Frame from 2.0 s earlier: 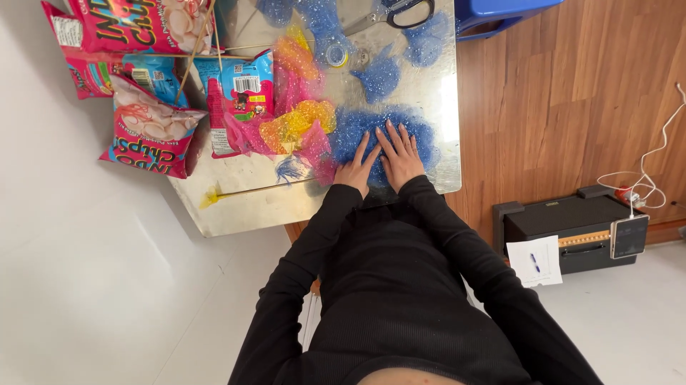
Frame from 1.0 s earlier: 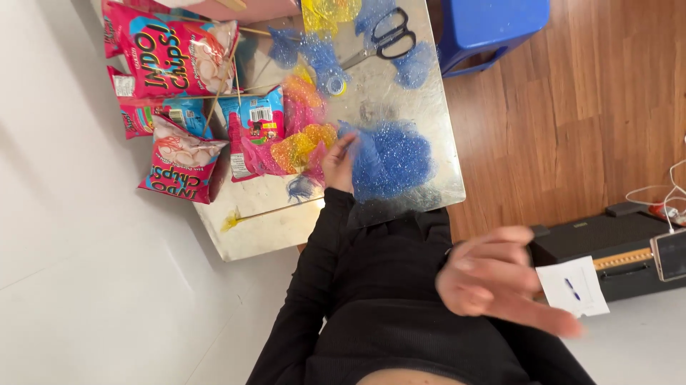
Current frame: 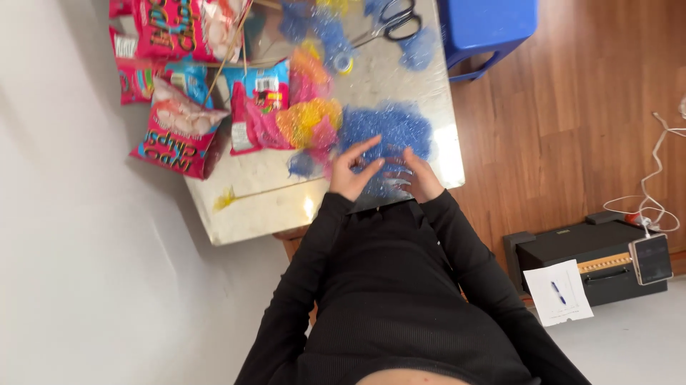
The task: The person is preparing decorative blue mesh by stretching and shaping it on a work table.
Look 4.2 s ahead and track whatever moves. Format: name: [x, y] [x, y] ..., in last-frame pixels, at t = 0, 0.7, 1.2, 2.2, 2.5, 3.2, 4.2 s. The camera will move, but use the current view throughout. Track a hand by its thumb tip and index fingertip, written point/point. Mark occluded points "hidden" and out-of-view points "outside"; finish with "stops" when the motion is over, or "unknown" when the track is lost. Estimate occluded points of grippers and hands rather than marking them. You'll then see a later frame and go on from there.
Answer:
small blue glitter mesh piece: [384, 163] [395, 151] [382, 153] [370, 140] hidden hidden hidden
small blue glitter mesh piece: [419, 49] [419, 49] [419, 49] [419, 49] [419, 49] [419, 49] [401, 98]
left hand: [384, 161]/[379, 134] [396, 155]/[391, 128] [366, 164]/[370, 121] [341, 142]/[343, 127] [372, 153]/[373, 132] [402, 106]/[396, 94] [395, 96]/[392, 82]
right hand: [405, 147]/[398, 150] [438, 184]/[448, 171] [397, 178]/[406, 161] [395, 121]/[400, 114] [378, 151]/[375, 127] [397, 128]/[399, 96] [403, 120]/[398, 100]

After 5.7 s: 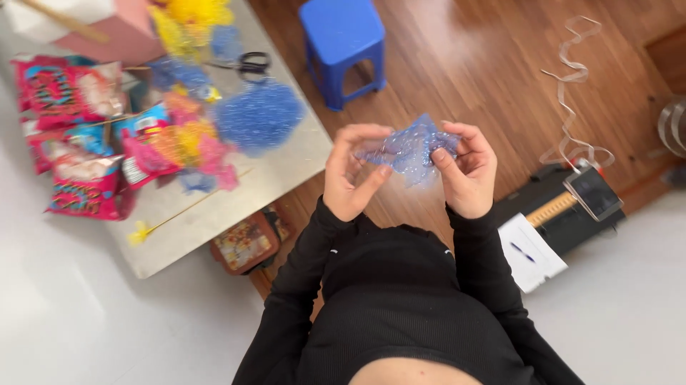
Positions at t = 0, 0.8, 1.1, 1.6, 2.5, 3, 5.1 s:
small blue glitter mesh piece: [413, 150] [550, 245] [533, 240] [497, 230] [311, 132] [251, 108] hidden
left hand: [390, 165]/[379, 133] [552, 255]/[530, 202] [531, 237]/[523, 211] [486, 199]/[487, 199] [273, 118]/[273, 115] [213, 106]/[208, 104] [447, 125]/[464, 94]
right hand: [432, 147]/[444, 127] [551, 274]/[600, 241] [608, 248]/[574, 245] [558, 218]/[527, 218] [326, 96]/[323, 107] [264, 85]/[262, 77] unknown

